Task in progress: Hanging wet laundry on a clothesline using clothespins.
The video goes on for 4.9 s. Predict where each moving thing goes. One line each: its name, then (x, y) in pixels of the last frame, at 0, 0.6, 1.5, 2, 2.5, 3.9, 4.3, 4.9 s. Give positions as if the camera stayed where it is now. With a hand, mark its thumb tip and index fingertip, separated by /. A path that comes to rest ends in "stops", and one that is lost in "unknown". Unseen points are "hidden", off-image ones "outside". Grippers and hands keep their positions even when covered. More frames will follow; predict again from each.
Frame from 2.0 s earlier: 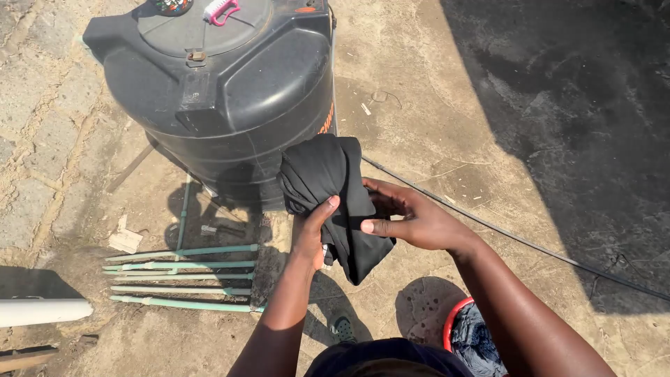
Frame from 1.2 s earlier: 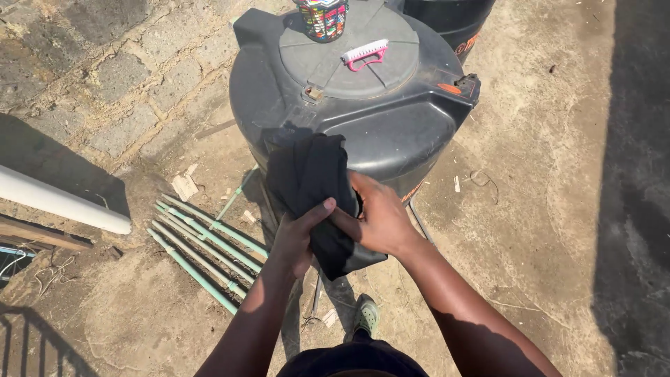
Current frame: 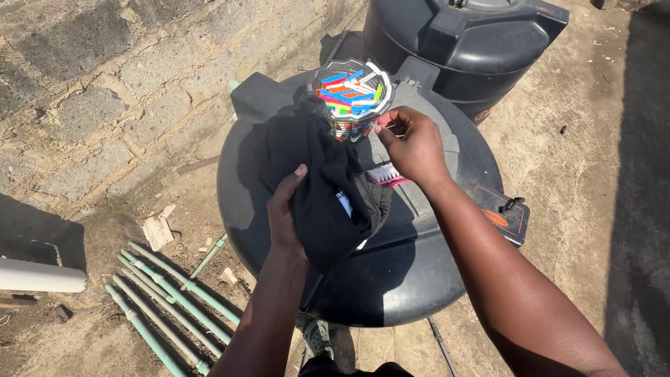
black garment: (327, 188) (322, 149) (311, 143) (192, 266) outside hidden hidden hidden
blue clothespin: hidden hidden (389, 38) (272, 233) outside hidden hidden hidden
white clothespin: hidden hidden (381, 67) (293, 241) hidden hidden hidden hidden
left hand: (299, 168)/(333, 158) (292, 133)/(317, 124) (287, 130)/(317, 120) (207, 261)/(201, 237) outside unknown
right hand: (378, 130)/(382, 126) (348, 101)/(341, 87) (378, 50)/(382, 46) (285, 330)/(274, 232) outside unknown

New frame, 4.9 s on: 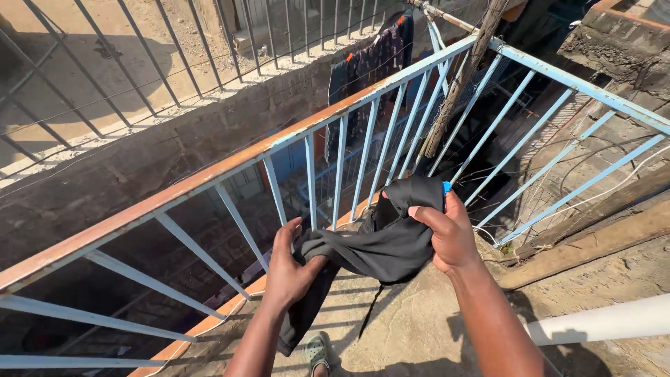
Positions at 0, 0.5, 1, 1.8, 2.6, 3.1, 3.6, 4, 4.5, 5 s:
black garment: (372, 243) (381, 121) (360, 5) (314, 53) (320, 81) (320, 62) (323, 44) (320, 47) (308, 29) (322, 54)
blue clothespin: (447, 187) (446, 75) (423, 4) (342, 3) (334, 41) hidden hidden hidden (331, 38) (343, 28)
left hand: (321, 256)/(298, 219) (366, 133)/(357, 120) (322, 2)/outside (284, 82)/(276, 77) (310, 108)/(287, 105) (304, 92)/(293, 93) (333, 71)/(304, 51) (322, 72)/(323, 75) (288, 4)/(288, 9) (305, 21)/(301, 32)
right hand: (415, 210)/(412, 190) (411, 97)/(419, 80) (401, 10)/(402, 2) (329, 14)/(336, 13) (323, 47)/(324, 50) (330, 19)/(326, 23) (323, 8)/(321, 15) (323, 7)/(320, 15) (323, 34)/(322, 48) (335, 41)/(337, 40)

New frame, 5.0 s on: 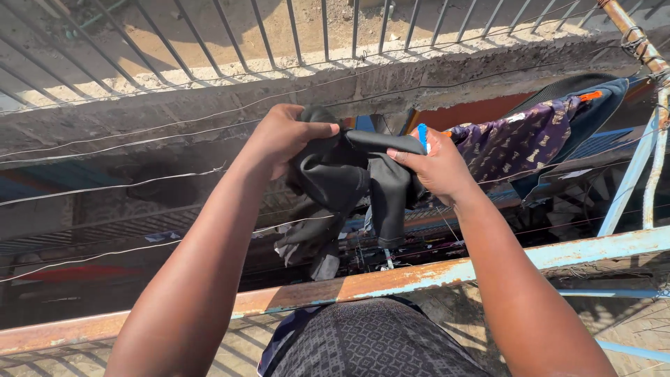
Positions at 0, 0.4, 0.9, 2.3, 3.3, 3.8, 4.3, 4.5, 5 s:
black garment: (351, 178) (365, 195) (390, 171) (370, 148) (355, 164) (369, 164) (374, 184) (371, 191) (363, 195)
blue clothespin: (423, 134) (450, 118) (425, 105) (418, 106) (389, 117) (381, 123) (400, 131) (383, 148) (372, 156)
white clothespin: hidden (457, 131) hidden (423, 114) hidden hidden hidden hidden hidden
left hand: (334, 120)/(331, 124) (245, 154)/(219, 131) (335, 170)/(331, 125) (341, 118)/(337, 132) (334, 140)/(322, 143) (363, 162)/(360, 151) (364, 172)/(361, 168) stops
right hand: (392, 155)/(402, 149) (420, 135)/(433, 130) (413, 117)/(409, 120) (402, 124)/(414, 117) (376, 135)/(387, 129) (373, 138)/(385, 134) (395, 120)/(400, 136) (381, 148)/(380, 154) (368, 161)/(371, 165)

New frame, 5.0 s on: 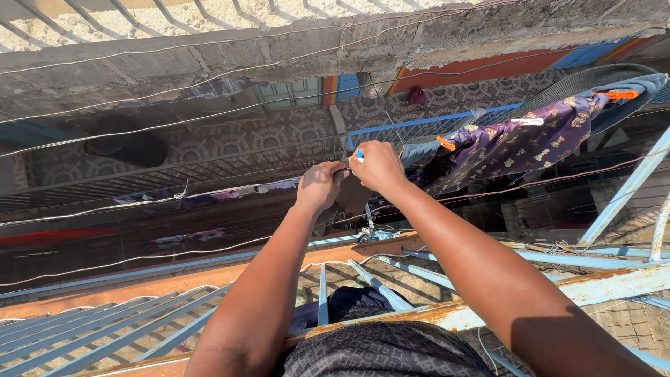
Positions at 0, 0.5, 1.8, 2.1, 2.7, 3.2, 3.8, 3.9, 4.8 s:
black garment: (348, 197) (349, 193) (336, 186) (289, 203) (283, 255) (276, 262) (236, 240) (239, 233) (236, 191)
white clothespin: hidden hidden hidden (317, 180) (231, 185) (257, 186) (287, 187) hidden hidden
left hand: (348, 173)/(343, 166) (348, 170)/(343, 166) (322, 172)/(315, 140) (270, 164)/(271, 133) (243, 223)/(216, 172) (254, 249)/(223, 211) (180, 193)/(199, 177) (176, 190)/(197, 174) (190, 185)/(187, 183)
right hand: (354, 161)/(358, 165) (352, 158)/(359, 162) (346, 159)/(371, 135) (289, 207)/(297, 188) (230, 182)/(246, 187) (229, 168)/(244, 170) (251, 216)/(225, 169) (233, 215)/(224, 175) (232, 163)/(238, 155)

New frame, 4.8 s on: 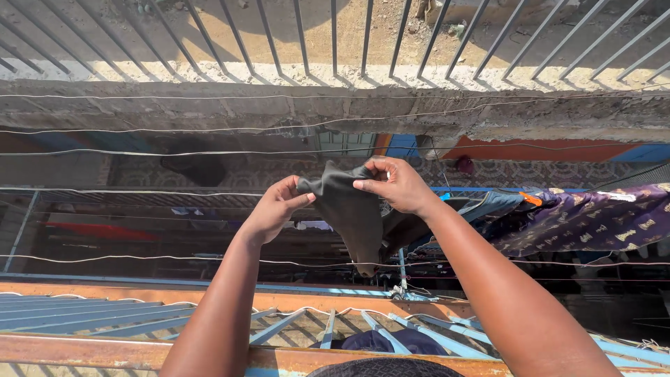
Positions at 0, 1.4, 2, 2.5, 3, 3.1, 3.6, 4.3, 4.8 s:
black garment: (351, 209) (343, 199) (356, 220) (346, 214) (345, 225) (350, 224) (375, 230) (385, 225) (374, 229)
white clothespin: hidden hidden hidden hidden hidden hidden hidden (413, 221) (376, 199)
left hand: (314, 198)/(310, 196) (326, 196)/(321, 198) (341, 197)/(333, 202) (319, 183)/(315, 182) (323, 201)/(316, 199) (329, 199)/(324, 199) (368, 212)/(369, 206) (367, 210)/(372, 204) (357, 212)/(362, 205)
right hand: (357, 185)/(359, 180) (363, 177)/(369, 179) (382, 209)/(386, 197) (359, 183)/(364, 181) (359, 216)/(360, 209) (365, 212)/(365, 206) (412, 177)/(415, 198) (404, 194)/(408, 215) (375, 194)/(378, 193)

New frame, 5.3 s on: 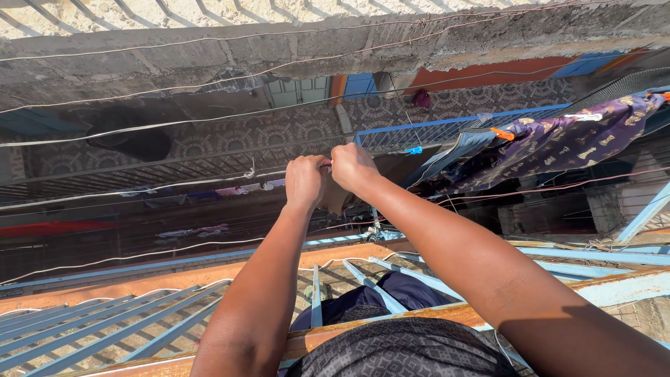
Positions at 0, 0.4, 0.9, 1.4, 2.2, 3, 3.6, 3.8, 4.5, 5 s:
left hand: (325, 169)/(328, 162) (323, 170)/(327, 167) (320, 172)/(311, 141) (304, 232)/(284, 203) outside outside outside outside outside outside
right hand: (335, 161)/(337, 165) (336, 169)/(338, 169) (372, 177)/(393, 147) (361, 211)/(375, 177) outside outside outside outside outside outside

